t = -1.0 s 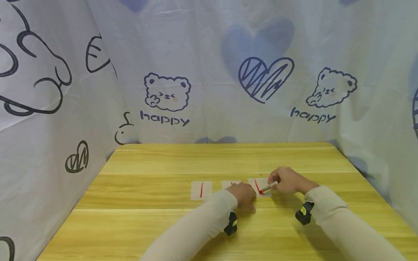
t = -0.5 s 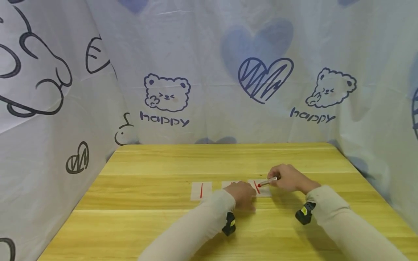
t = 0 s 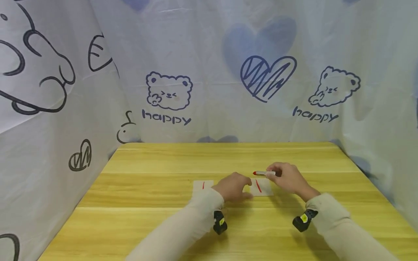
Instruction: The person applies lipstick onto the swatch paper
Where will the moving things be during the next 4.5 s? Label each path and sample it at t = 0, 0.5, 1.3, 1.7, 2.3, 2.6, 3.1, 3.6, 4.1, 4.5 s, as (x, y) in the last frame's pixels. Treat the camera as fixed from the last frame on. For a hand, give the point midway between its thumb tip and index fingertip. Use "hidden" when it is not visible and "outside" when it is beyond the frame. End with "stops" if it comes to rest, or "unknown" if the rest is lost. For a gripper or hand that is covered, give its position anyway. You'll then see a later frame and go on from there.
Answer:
silver lipstick tube with red tip: (265, 173) (255, 172) (242, 180) (238, 183) (235, 184) (234, 183) (237, 184) (236, 186) (236, 185) (239, 184)
left hand: (249, 188) (245, 184) (237, 178) (236, 178) (234, 179) (232, 179) (229, 182) stops
right hand: (262, 171) (256, 169) (244, 176) (241, 178) (238, 179) (236, 179) (235, 181) (235, 181) (234, 184) (239, 182)

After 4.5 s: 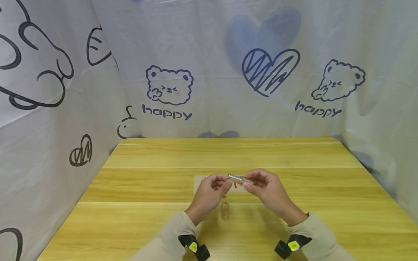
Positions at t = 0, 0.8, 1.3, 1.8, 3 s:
silver lipstick tube with red tip: (240, 180) (241, 184) (242, 186) (239, 191) (258, 181)
clear lipstick cap: (225, 210) (225, 211) (224, 200) (220, 195) (254, 174)
left hand: (229, 178) (224, 210) (224, 200) (224, 192) (209, 191)
right hand: (241, 179) (244, 184) (244, 183) (239, 188) (254, 179)

